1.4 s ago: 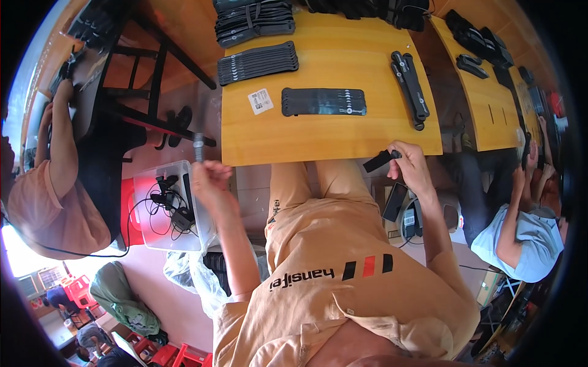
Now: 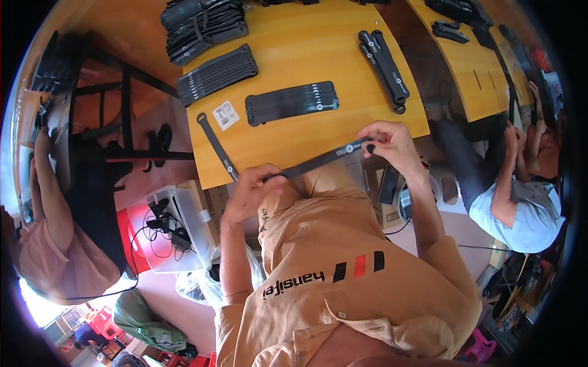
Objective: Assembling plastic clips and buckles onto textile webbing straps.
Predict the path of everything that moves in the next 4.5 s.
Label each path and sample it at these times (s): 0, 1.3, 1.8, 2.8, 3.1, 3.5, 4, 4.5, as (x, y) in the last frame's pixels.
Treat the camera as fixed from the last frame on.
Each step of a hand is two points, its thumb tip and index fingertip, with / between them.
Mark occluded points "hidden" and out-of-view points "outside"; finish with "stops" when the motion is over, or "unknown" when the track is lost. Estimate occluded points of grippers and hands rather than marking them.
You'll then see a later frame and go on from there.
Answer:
grey strap with logo: (320, 161) (292, 122) (291, 121) (291, 120) stops
left hand: (284, 178)/(285, 179) (250, 129)/(248, 130) (250, 127)/(247, 130) (251, 126)/(247, 129) (251, 126)/(247, 129) (251, 125)/(246, 127) (245, 123)/(239, 124) (280, 141)/(264, 114)
right hand: (367, 146)/(359, 138) (337, 113)/(337, 109) (337, 111)/(336, 107) (341, 113)/(336, 107) (339, 112)/(336, 106) (337, 108)/(336, 107) (339, 109)/(339, 106) (327, 122)/(326, 110)

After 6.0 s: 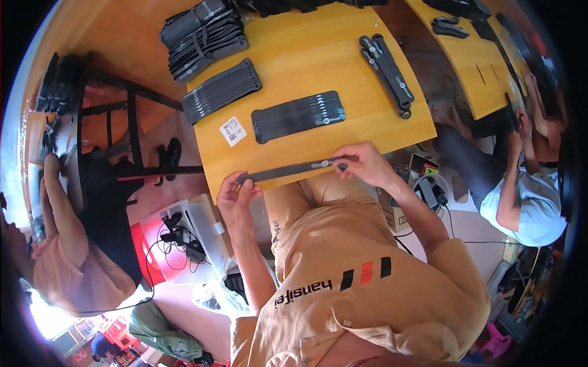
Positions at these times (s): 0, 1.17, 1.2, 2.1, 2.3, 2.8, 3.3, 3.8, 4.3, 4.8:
grey strap with logo: (289, 170) (299, 133) (299, 133) (298, 133) (298, 134) (298, 133) (299, 132) hidden hidden hidden
row of overlapping grey straps: (298, 116) (298, 116) (298, 116) (298, 116) (298, 116) (298, 116) (298, 116) (299, 116) (301, 116) (316, 121)
left hand: (249, 181)/(242, 173) (257, 141)/(255, 144) (257, 141)/(255, 143) (256, 141)/(255, 144) (257, 141)/(255, 143) (257, 140)/(255, 143) (255, 139)/(252, 141) (253, 108)/(244, 124) (256, 110)/(250, 123) (270, 121)/(263, 136)
right hand: (334, 166)/(328, 165) (343, 122)/(344, 119) (343, 122)/(345, 119) (344, 120)/(344, 119) (343, 120)/(344, 118) (344, 120)/(345, 119) (346, 118)/(346, 117) (357, 103)/(353, 97) stops

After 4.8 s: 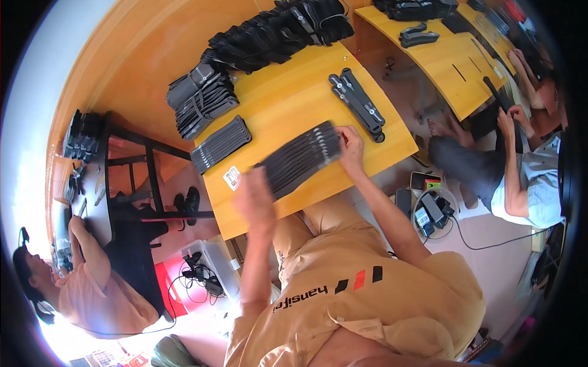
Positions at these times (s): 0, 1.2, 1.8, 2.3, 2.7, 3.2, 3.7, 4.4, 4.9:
row of overlapping grey straps: (297, 161) (279, 193) (264, 233) (261, 198) (233, 162) (223, 143) stops
left hand: (250, 167)/(248, 178) (224, 208)/(243, 207) (233, 219)/(252, 198) (228, 211)/(228, 197) (209, 181)/(208, 174) (205, 160)/(196, 160) (201, 156)/(188, 152) (221, 148)/(211, 135) (212, 149)/(202, 134)
right hand: (342, 136)/(337, 131) (315, 141)/(313, 154) (305, 270)/(295, 243) (295, 179)/(292, 167) (260, 133)/(263, 134) (243, 113)/(244, 111) (238, 122)/(241, 114) (234, 146)/(229, 125) (336, 112)/(341, 87)

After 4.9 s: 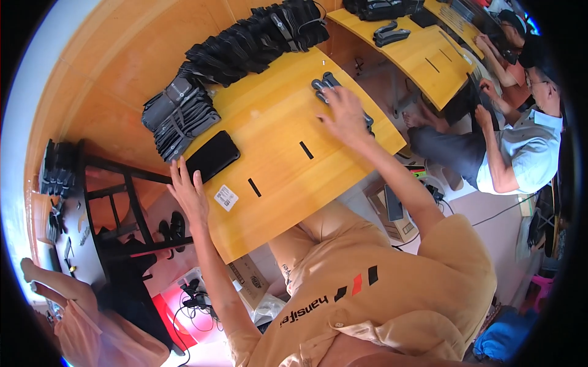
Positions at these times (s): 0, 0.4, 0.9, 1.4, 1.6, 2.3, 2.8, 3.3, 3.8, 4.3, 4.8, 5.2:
loose bunch of grey straps: (338, 94) (338, 110) (321, 125) (327, 140) (328, 141) (298, 158) (304, 142) (303, 146) (298, 148) (305, 162) (377, 130) (344, 100)
thin stack of grey straps: hidden hidden hidden hidden hidden hidden hidden hidden hidden hidden (209, 226) (235, 210)
left hand: (198, 173)/(184, 159) (308, 172)/(307, 164) (352, 182)/(330, 166) (344, 202)/(339, 185) (343, 208)/(337, 185) (294, 170)/(296, 166) (326, 191)/(310, 180) (318, 195)/(314, 185) (325, 195)/(320, 186) (330, 209)/(326, 212) (215, 263)/(217, 273) (246, 250)/(251, 260)
right hand: (320, 118)/(323, 93) (342, 125)/(344, 105) (325, 165)/(334, 123) (340, 173)/(324, 152) (335, 180)/(319, 159) (320, 194)/(306, 168) (310, 174)/(308, 156) (314, 185)/(305, 155) (314, 187)/(307, 156) (329, 198)/(314, 164) (406, 156)/(391, 148) (359, 123)/(363, 98)

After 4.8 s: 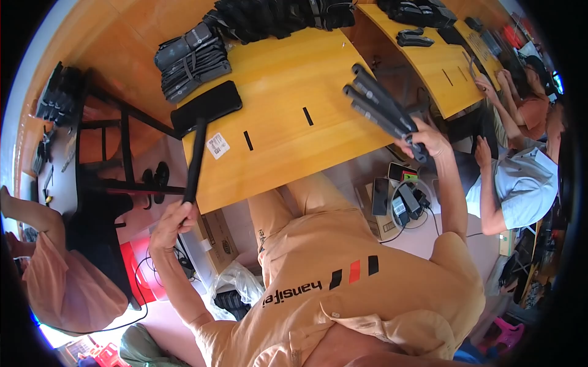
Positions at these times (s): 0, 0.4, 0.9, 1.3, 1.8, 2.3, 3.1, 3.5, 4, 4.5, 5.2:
loose bunch of grey straps: (384, 108) (357, 80) (359, 88) stops
thin stack of grey straps: (196, 163) (226, 153) (270, 164) (272, 191) (246, 167) (230, 162) (240, 163) (245, 163) (245, 170) (250, 167) (259, 162)
left hand: (192, 203)/(192, 216) (227, 196)/(230, 209) (265, 205)/(257, 212) (258, 213)/(248, 210) (271, 193)/(260, 170) (253, 170)/(269, 161) (282, 180)/(277, 168) (285, 184)/(280, 170) (283, 184)/(279, 172) (297, 198)/(290, 179) (274, 177)/(288, 184)
right hand: (406, 141)/(393, 132) (366, 107)/(376, 84) (335, 127)/(333, 93) (312, 174)/(299, 159) (290, 179)/(287, 162) (301, 183)/(294, 176) (302, 186)/(297, 182) (302, 186)/(299, 184) (301, 185)/(297, 183) (304, 178)/(299, 176) (305, 172)/(303, 168)

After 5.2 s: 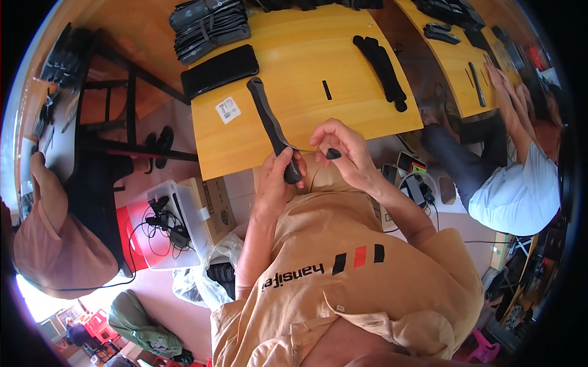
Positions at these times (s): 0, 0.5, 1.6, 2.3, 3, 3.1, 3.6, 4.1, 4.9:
thin stack of grey straps: (273, 128) (307, 135) (222, 148) (227, 129) stops
grey strap with logo: hidden (315, 163) (373, 99) (336, 119) (290, 105) (289, 99) (287, 93) stops
left hand: (286, 147)/(300, 156) (293, 176)/(292, 179) (246, 160)/(235, 153) (287, 131)/(272, 108) (261, 112)/(261, 116) (260, 106)/(260, 110) (254, 97)/(251, 102) (256, 97)/(251, 100) (257, 99)/(249, 97)
right hand: (321, 145)/(319, 141) (335, 145)/(342, 155) (408, 84)/(408, 92) (351, 105)/(348, 112) (335, 98)/(331, 99) (333, 90)/(329, 92) (329, 84)/(326, 83) stops

